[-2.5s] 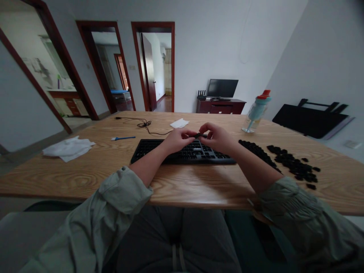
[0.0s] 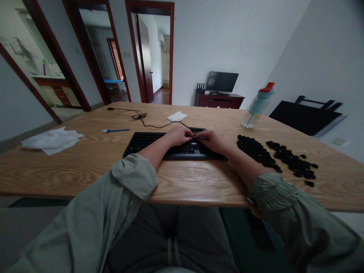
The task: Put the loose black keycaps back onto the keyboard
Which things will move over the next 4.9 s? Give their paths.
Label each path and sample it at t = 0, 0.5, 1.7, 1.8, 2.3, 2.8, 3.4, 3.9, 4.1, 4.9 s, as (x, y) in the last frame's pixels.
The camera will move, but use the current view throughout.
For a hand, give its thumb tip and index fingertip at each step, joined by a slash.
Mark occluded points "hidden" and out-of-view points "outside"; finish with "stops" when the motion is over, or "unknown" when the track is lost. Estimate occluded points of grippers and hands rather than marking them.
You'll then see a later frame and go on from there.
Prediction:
black keycap: (195, 136) (193, 136) (193, 136) (192, 136) (193, 136) (193, 138) (193, 136) (196, 140) (195, 141) (146, 126)
left hand: (191, 139)/(194, 138) (190, 139)/(194, 139) (185, 138)/(192, 136) (185, 139)/(192, 137) (186, 139)/(192, 137) (186, 140)/(193, 140) (191, 139)/(196, 136) (193, 141)/(196, 141) (193, 142)/(195, 141) (143, 127)/(143, 125)
right hand: (199, 140)/(193, 139) (199, 139)/(194, 138) (203, 141)/(193, 139) (202, 141)/(192, 139) (201, 139)/(195, 137) (200, 141)/(194, 141) (199, 137)/(194, 136) (201, 141)/(196, 142) (204, 139)/(199, 138) (214, 131)/(212, 129)

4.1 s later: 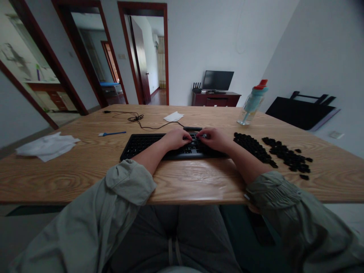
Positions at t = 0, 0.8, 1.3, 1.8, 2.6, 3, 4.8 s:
black keycap: (192, 140) (142, 128) (128, 149) (130, 151) (131, 150) stops
left hand: (190, 142)/(192, 141) (139, 130)/(139, 127) (127, 151)/(131, 150) (127, 152)/(134, 151) (129, 150)/(135, 149) (129, 151)/(135, 151) (127, 153)/(135, 150)
right hand: (201, 138)/(196, 138) (210, 130)/(208, 129) (204, 137)/(202, 137) (204, 139)/(201, 138) (203, 140)/(201, 138) (203, 140)/(201, 139) (205, 137)/(203, 136)

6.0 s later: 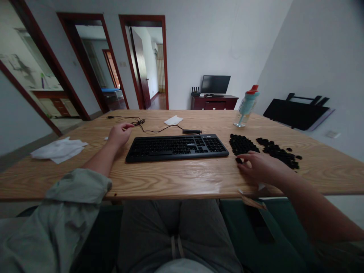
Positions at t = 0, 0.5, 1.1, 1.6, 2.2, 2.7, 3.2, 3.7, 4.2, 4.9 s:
black keycap: (239, 161) (178, 140) (169, 140) (145, 122) (134, 135) (135, 137) (135, 140) hidden hidden hidden
left hand: (131, 129)/(134, 127) (152, 134)/(156, 130) (171, 144)/(170, 138) (148, 128)/(143, 125) (133, 134)/(136, 132) (135, 139)/(137, 137) (136, 142)/(138, 141) (178, 136)/(179, 134) (164, 127)/(164, 124) (161, 136)/(163, 133)
right hand: (240, 163)/(238, 158) (182, 141)/(177, 141) (172, 138)/(169, 138) (179, 132)/(177, 130) (181, 139)/(178, 131) (181, 140)/(177, 131) (181, 140)/(177, 132) (180, 134)/(177, 134) (239, 152)/(237, 150) (200, 148)/(199, 146)

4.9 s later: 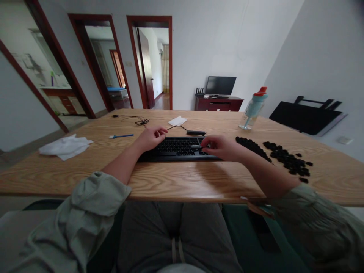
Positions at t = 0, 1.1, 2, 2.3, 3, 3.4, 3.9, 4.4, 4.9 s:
black keycap: hidden hidden (199, 143) (197, 145) (191, 150) (191, 152) stops
left hand: (165, 136)/(167, 134) (163, 137)/(165, 135) (199, 151)/(204, 141) (194, 147)/(197, 142) (190, 150)/(190, 150) (189, 154)/(191, 153) stops
right hand: (204, 150)/(203, 149) (254, 156)/(248, 154) (200, 144)/(200, 144) (199, 142)/(196, 142) (194, 152)/(188, 149) (195, 154)/(191, 154) (196, 154)/(191, 153) stops

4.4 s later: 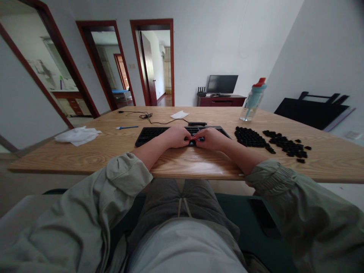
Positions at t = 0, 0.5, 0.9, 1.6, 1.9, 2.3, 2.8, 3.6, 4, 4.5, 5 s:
black handheld prying tool: (197, 124) (197, 124) (197, 124) (197, 124) (197, 124) (197, 124) (197, 124) (197, 124) (196, 124) (190, 108) (202, 118)
left hand: (189, 143)/(192, 143) (188, 142)/(191, 142) (188, 142)/(191, 142) (190, 140)/(191, 140) (189, 141)/(191, 142) (189, 142)/(191, 144) (184, 136)/(187, 135) (190, 149)/(188, 134) (189, 149)/(187, 134) (186, 134)/(185, 128) (188, 130)/(187, 130)
right hand: (198, 143)/(191, 141) (198, 142)/(192, 141) (199, 143)/(192, 141) (197, 141)/(191, 140) (197, 142)/(191, 142) (197, 144)/(192, 142) (196, 144)/(190, 141) (192, 142)/(193, 142) (191, 126)/(192, 122) (186, 111)/(190, 110) (197, 118)/(200, 114)

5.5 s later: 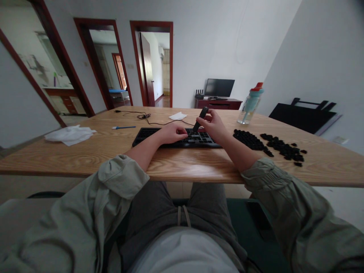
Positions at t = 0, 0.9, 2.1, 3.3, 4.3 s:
black keycap: (191, 140) (191, 140) (192, 131) (191, 141) (190, 139)
black handheld prying tool: (201, 119) (201, 121) (210, 126) (216, 132) (211, 146)
left hand: (187, 137)/(186, 138) (187, 140)/(189, 140) (199, 136)/(199, 136) (190, 143)/(193, 144) (190, 144)/(192, 140)
right hand: (196, 118)/(202, 114) (195, 124)/(199, 117) (202, 124)/(206, 125) (201, 139)/(202, 139) (199, 150)/(199, 147)

